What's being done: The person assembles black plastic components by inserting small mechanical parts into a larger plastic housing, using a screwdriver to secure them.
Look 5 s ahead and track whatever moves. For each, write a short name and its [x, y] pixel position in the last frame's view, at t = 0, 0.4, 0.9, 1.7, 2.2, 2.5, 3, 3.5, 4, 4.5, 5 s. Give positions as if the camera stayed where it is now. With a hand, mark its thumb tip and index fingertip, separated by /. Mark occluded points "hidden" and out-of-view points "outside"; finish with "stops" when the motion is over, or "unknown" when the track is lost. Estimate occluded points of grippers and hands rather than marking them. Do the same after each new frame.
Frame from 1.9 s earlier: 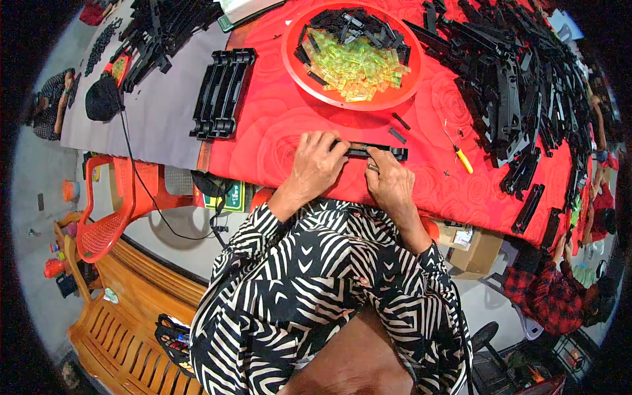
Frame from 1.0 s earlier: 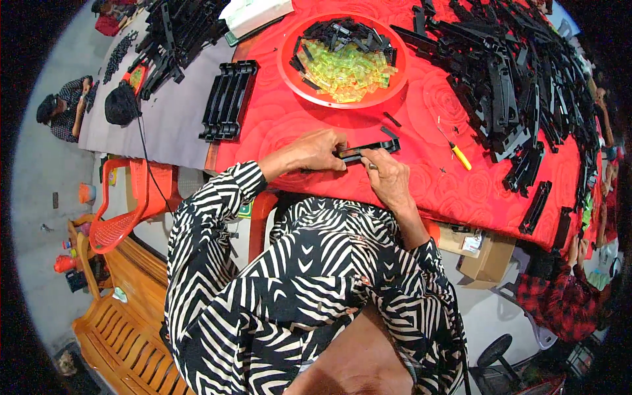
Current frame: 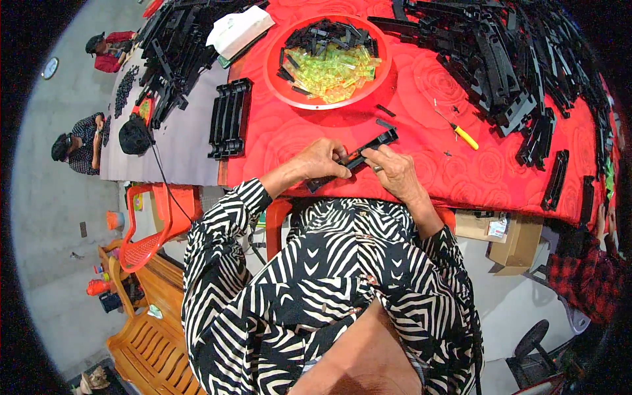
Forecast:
long black plastic level housing: [354, 161] [353, 162] [354, 160] [355, 159] [351, 158] [349, 153] [349, 149] [348, 150] [348, 152] [350, 151] [342, 152]
screwdriver with grey wrapped handle: [377, 169] [377, 168] [380, 170] [389, 166] [369, 172] [368, 177] [366, 167] [372, 163] [371, 168] [364, 169] [365, 134]
left hand: [345, 175]/[342, 163] [348, 177]/[342, 163] [351, 169]/[344, 161] [348, 165]/[348, 158] [342, 161]/[351, 151] [342, 154]/[347, 147] [335, 154]/[339, 145] [341, 162]/[343, 147] [344, 164]/[344, 151] [343, 163]/[343, 153] [335, 164]/[324, 147]
right hand: [370, 162]/[367, 152] [370, 162]/[366, 152] [370, 161]/[368, 148] [377, 157]/[375, 143] [368, 167]/[364, 148] [363, 167]/[359, 145] [363, 165]/[354, 141] [367, 160]/[355, 143] [370, 165]/[356, 148] [363, 167]/[355, 146] [374, 120]/[360, 116]

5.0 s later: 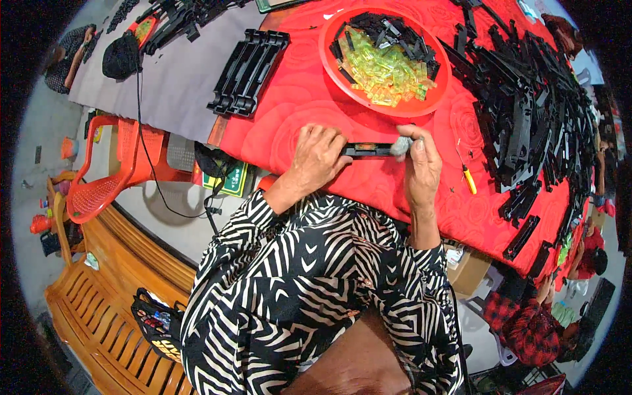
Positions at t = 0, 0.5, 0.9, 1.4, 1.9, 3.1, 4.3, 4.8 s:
screwdriver with grey wrapped handle: [400, 147] [388, 146] [380, 142] [374, 143] [375, 138] [421, 160] [383, 140] [413, 143]
left hand: [347, 159]/[344, 139] [352, 157]/[348, 139] [353, 157]/[349, 139] [354, 158]/[350, 140] [353, 154]/[350, 137] [336, 146]/[337, 127] [348, 152]/[349, 132] [345, 148]/[344, 131]
right hand: [416, 140]/[400, 128] [409, 128]/[381, 127] [397, 126]/[375, 120] [390, 127]/[367, 131] [394, 121]/[370, 124] [443, 157]/[420, 145] [394, 130]/[380, 125] [429, 133]/[415, 128]

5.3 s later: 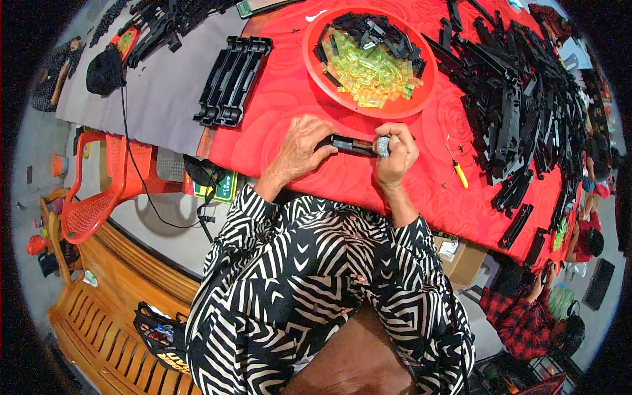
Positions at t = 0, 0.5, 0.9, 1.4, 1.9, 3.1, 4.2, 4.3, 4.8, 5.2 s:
long black plastic level housing: [357, 146] [356, 151] [352, 163] [354, 172] [344, 181] [345, 146] stops
screwdriver with grey wrapped handle: [382, 146] [426, 146] [401, 152] [404, 169] [396, 195] [408, 149] [395, 188] [394, 188] [389, 179] [386, 149]
small flat black plastic strip: [403, 144] [403, 144] [403, 144] [403, 144] [403, 144] [399, 141] [364, 180] [365, 181] [358, 176] [352, 143]
left hand: [333, 151]/[333, 133] [330, 157]/[330, 143] [337, 172]/[335, 152] [329, 175]/[331, 164] [317, 169]/[302, 162] [329, 148]/[317, 142] [353, 179]/[349, 185] [353, 179]/[349, 185] [347, 177]/[341, 177] [333, 160]/[328, 149]
right hand: [395, 136]/[381, 132] [419, 135]/[416, 124] [379, 163]/[380, 151] [374, 185]/[387, 161] [372, 207]/[378, 188] [406, 151]/[411, 146] [375, 185]/[380, 181] [374, 186]/[379, 182] [366, 177]/[370, 179] [367, 144]/[370, 150]

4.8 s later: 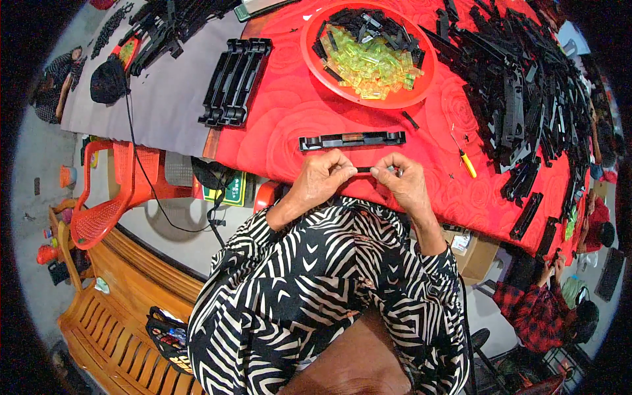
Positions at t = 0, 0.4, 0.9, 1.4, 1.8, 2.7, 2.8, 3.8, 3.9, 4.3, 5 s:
screwdriver with grey wrapped handle: [395, 172] [391, 142] [389, 140] [380, 137] [380, 138] hidden hidden [384, 132] stops
small flat black plastic strip: [363, 170] [356, 137] [353, 139] [351, 137] [353, 138] [357, 140] [356, 141] hidden hidden hidden hidden
left hand: [353, 171]/[347, 171] [338, 154]/[332, 144] [336, 152]/[338, 141] [336, 150]/[338, 138] [335, 151]/[343, 138] [336, 149]/[342, 142] [337, 150]/[341, 143] [339, 151]/[358, 139] stops
right hand: [372, 170]/[377, 173] [372, 138]/[375, 143] [371, 140]/[376, 146] [367, 135]/[375, 141] [368, 137]/[378, 143] [373, 161]/[372, 142] [368, 163]/[365, 141] [394, 120]/[385, 110] [395, 120]/[384, 111] [394, 119]/[383, 109] [391, 125]/[376, 119]

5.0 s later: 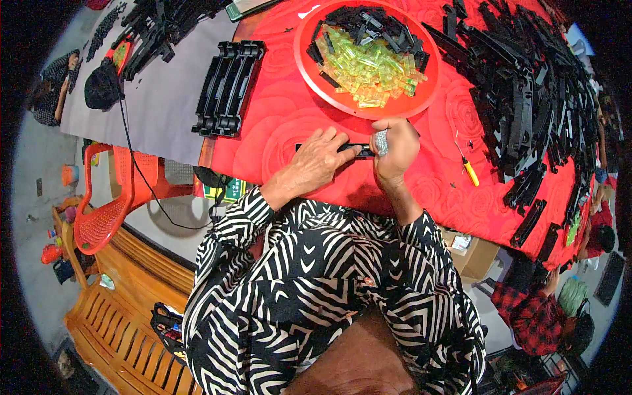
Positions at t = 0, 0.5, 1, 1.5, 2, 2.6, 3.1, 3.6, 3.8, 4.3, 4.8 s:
long black plastic level housing: [353, 150] [353, 149] [350, 146] [350, 149] [345, 145] [346, 146] [325, 122] [338, 133] [351, 151] [347, 152] [346, 153]
screwdriver with grey wrapped handle: [380, 142] [386, 142] [359, 139] [350, 142] [384, 141] hidden hidden [402, 173] [426, 171] [402, 154] [379, 158]
left hand: [341, 160]/[356, 149] [338, 157]/[343, 149] [336, 156]/[343, 148] [339, 156]/[342, 150] [333, 158]/[328, 137] [323, 153]/[326, 135] [324, 159]/[305, 145] [323, 149]/[322, 133] [340, 152]/[342, 141] [343, 163]/[344, 154] [339, 164]/[346, 157]
right hand: [391, 132]/[376, 126] [397, 130]/[383, 123] [367, 128]/[353, 122] [357, 130]/[343, 126] [393, 129]/[378, 120] [379, 152]/[384, 134] [346, 166]/[361, 159] [402, 169]/[388, 162] [441, 161]/[429, 155] [424, 135]/[402, 128] [393, 144]/[375, 137]

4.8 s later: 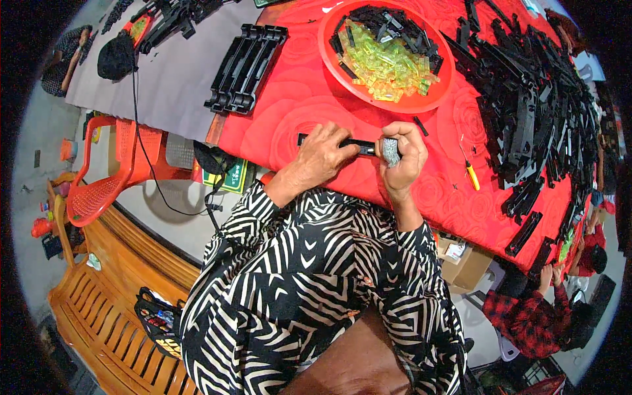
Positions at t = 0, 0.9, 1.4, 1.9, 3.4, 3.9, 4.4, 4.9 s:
long black plastic level housing: [355, 146] [357, 148] [358, 146] [357, 146] [358, 145] [315, 132] [266, 65] [268, 64]
screwdriver with grey wrapped handle: [390, 151] [386, 152] [386, 149] [382, 149] [413, 161] stops
left hand: [348, 156]/[355, 150] [348, 158]/[355, 152] [349, 156]/[355, 150] [350, 156]/[356, 150] [346, 151]/[362, 147] [314, 150]/[307, 142] [279, 76]/[268, 72] [281, 75]/[271, 72]
right hand: [404, 139]/[387, 131] [397, 141]/[380, 134] [401, 137]/[384, 131] [395, 138]/[377, 132] [430, 151]/[417, 142] [426, 146]/[417, 141] stops

